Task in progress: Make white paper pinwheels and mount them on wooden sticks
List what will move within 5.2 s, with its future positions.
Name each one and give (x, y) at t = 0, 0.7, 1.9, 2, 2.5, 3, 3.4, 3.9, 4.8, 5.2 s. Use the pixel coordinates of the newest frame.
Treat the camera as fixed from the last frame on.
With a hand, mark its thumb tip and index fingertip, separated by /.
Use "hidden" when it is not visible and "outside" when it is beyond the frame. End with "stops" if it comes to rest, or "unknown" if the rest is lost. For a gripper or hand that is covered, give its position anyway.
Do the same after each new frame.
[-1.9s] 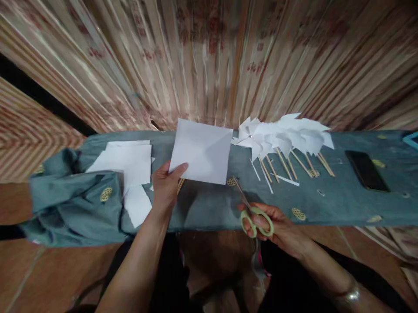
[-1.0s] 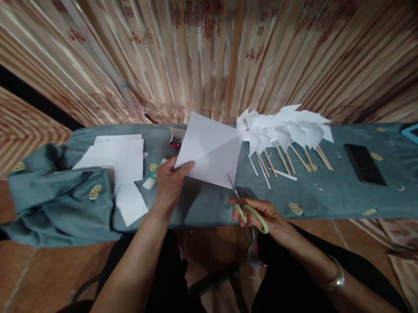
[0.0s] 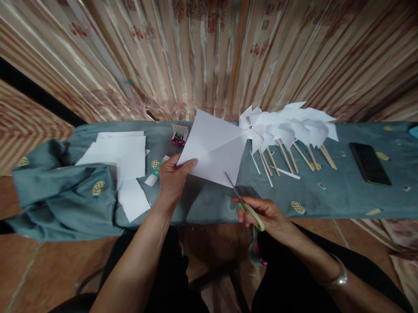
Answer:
white paper square: (213, 149) (219, 154) (223, 158) (223, 159) (225, 158) (227, 161) (229, 163) (203, 152) (231, 160) (207, 158)
green-handled scissors: (240, 201) (241, 200) (243, 199) (243, 199) (244, 199) (244, 198) (244, 199) (256, 205) (267, 165) (246, 177)
left hand: (197, 160)/(194, 153) (202, 164)/(199, 157) (207, 168)/(204, 161) (209, 169)/(205, 161) (210, 169)/(206, 162) (210, 170)/(207, 162) (211, 171)/(208, 163) (188, 162)/(183, 155) (242, 206)/(237, 182) (215, 170)/(205, 159)
right hand: (241, 213)/(231, 203) (241, 212)/(231, 202) (240, 211)/(233, 206) (240, 210)/(233, 205) (242, 209)/(232, 206) (239, 208)/(231, 205) (239, 207)/(234, 208) (256, 218)/(246, 210) (249, 175)/(251, 167) (235, 186)/(234, 179)

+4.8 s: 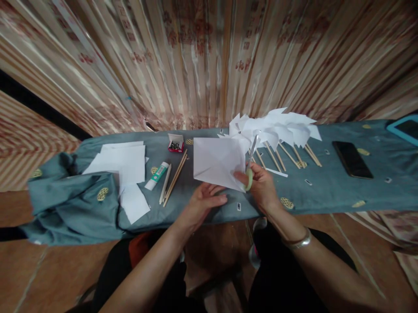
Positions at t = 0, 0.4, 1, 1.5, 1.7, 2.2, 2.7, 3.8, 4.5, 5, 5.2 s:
white paper square: (219, 162) (198, 161) (192, 149) (197, 148) (199, 149) (199, 148) (197, 149) (203, 154) (206, 155) stops
green-handled scissors: (250, 164) (233, 176) (221, 199) (221, 195) (222, 195) (222, 194) (220, 194) (222, 192) stops
left hand: (228, 200)/(225, 181) (205, 172)/(197, 163) (200, 162)/(194, 158) (203, 161)/(199, 158) (204, 162)/(200, 160) (204, 162)/(200, 160) (202, 164)/(195, 160) (207, 167)/(200, 163) (209, 171)/(203, 166) (210, 172)/(205, 169) (210, 173)/(205, 170)
right hand: (234, 173)/(238, 168) (222, 184)/(223, 179) (219, 211)/(213, 208) (218, 204)/(212, 204) (219, 204)/(214, 204) (216, 206)/(214, 203) (214, 208)/(214, 202) (215, 204)/(214, 199) stops

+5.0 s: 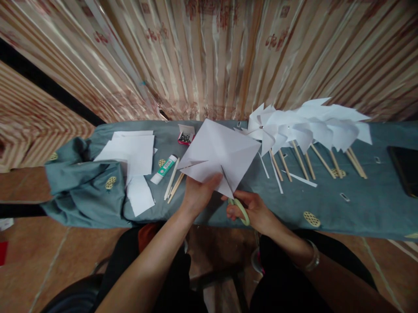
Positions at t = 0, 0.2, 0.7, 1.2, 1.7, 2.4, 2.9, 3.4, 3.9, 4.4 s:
white paper square: (219, 156) (219, 156) (220, 157) (206, 150) (232, 180) (234, 171) (221, 152) (195, 142) (207, 147) (208, 148)
green-handled scissors: (234, 197) (234, 197) (234, 195) (240, 205) (291, 171) (276, 162) (265, 158) (243, 192) (238, 203) (238, 201)
left hand: (221, 174)/(215, 169) (221, 175)/(215, 170) (223, 176)/(217, 172) (213, 167)/(205, 159) (225, 193)/(221, 182) (228, 192)/(225, 183) (224, 168)/(221, 159) (183, 151)/(185, 143) (196, 151)/(194, 144) (197, 154)/(198, 147)
right hand: (223, 211)/(221, 202) (222, 209)/(221, 202) (222, 209)/(223, 205) (236, 225)/(233, 215) (275, 179)/(272, 168) (257, 172)/(261, 163) (245, 165)/(248, 159) (239, 200)/(227, 196) (231, 215)/(226, 212) (231, 215)/(226, 209)

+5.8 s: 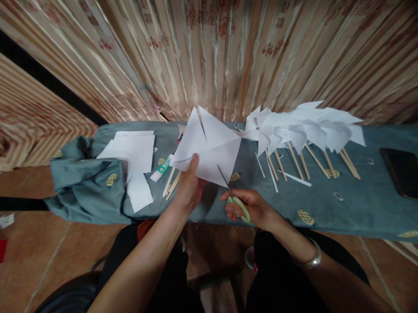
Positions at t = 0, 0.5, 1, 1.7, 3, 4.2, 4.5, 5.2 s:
white paper square: (209, 149) (212, 151) (217, 151) (219, 153) (199, 151) (229, 168) (224, 166) (203, 149)
green-handled scissors: (232, 195) (233, 192) (235, 192) (236, 192) (256, 200) (263, 172) (257, 170) (236, 202)
left hand: (199, 153)/(199, 148) (204, 155)/(204, 149) (207, 156)/(208, 151) (208, 157)/(209, 154) (189, 151)/(189, 146) (200, 156)/(221, 160) (238, 182)/(232, 165) (214, 161)/(200, 144)
right hand: (223, 208)/(221, 203) (224, 205)/(223, 200) (226, 202)/(222, 197) (224, 203)/(222, 192) (250, 212)/(244, 206) (247, 179)/(248, 174) (240, 178)/(243, 171) (231, 211)/(222, 209)

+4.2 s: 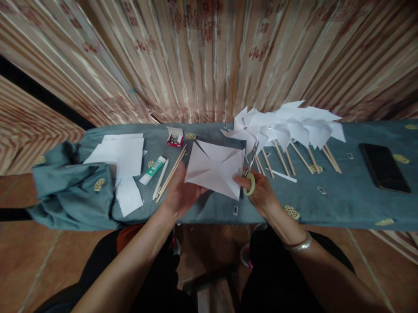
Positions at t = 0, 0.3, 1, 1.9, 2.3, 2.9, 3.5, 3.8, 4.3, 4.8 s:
white paper square: (216, 168) (211, 166) (190, 150) (195, 151) (195, 151) (199, 153) (201, 155) (202, 155) (204, 156) (206, 156)
green-handled scissors: (249, 170) (243, 169) (224, 201) (223, 197) (222, 196) stops
left hand: (184, 157)/(207, 160) (222, 181)/(218, 165) (200, 162)/(188, 146) (205, 164)/(191, 148) (203, 165)/(194, 154) (205, 168)/(198, 159) (207, 172)/(202, 164) (207, 171)/(202, 165) (209, 174)/(204, 169) (211, 175)/(205, 170)
right hand: (233, 178)/(236, 173) (226, 177)/(230, 171) (217, 210)/(211, 209) (215, 208)/(213, 207) (213, 211)/(213, 207) (213, 207)/(213, 205) (213, 206)/(213, 203) (213, 205)/(214, 204) (211, 206)/(215, 202) (211, 206)/(216, 199)

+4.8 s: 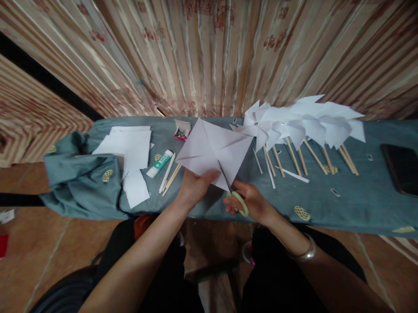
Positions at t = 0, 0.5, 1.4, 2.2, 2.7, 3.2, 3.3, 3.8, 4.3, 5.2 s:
white paper square: (214, 151) (215, 152) (215, 153) (202, 148) (215, 170) (213, 175) stops
green-handled scissors: (232, 190) (232, 191) (232, 190) (243, 203) (286, 192) (297, 189) (296, 190) (289, 184) (291, 184) (291, 188)
green and white glue stick: (159, 163) (159, 163) (159, 163) (159, 163) (159, 163) (159, 163) (159, 163) (159, 165) (160, 158) (250, 163)
white glue stick cap: (152, 172) (152, 172) (152, 172) (152, 172) (152, 172) (152, 172) (152, 172) (151, 173) (151, 170) (170, 181)
left hand: (220, 171)/(213, 165) (220, 171)/(215, 165) (221, 172)/(215, 166) (214, 165)/(207, 156) (228, 189)/(222, 171) (194, 188)/(181, 161) (184, 185)/(178, 163) (157, 173)/(155, 164) (160, 171)/(157, 160) (179, 183)/(177, 175)
right hand: (219, 202)/(224, 195) (220, 200)/(225, 196) (220, 199)/(227, 197) (234, 217)/(236, 201) (297, 203)/(300, 192) (304, 197)/(302, 187) (301, 197)/(303, 188) (297, 194)/(296, 185) (297, 191)/(297, 184) (257, 153)/(247, 163)

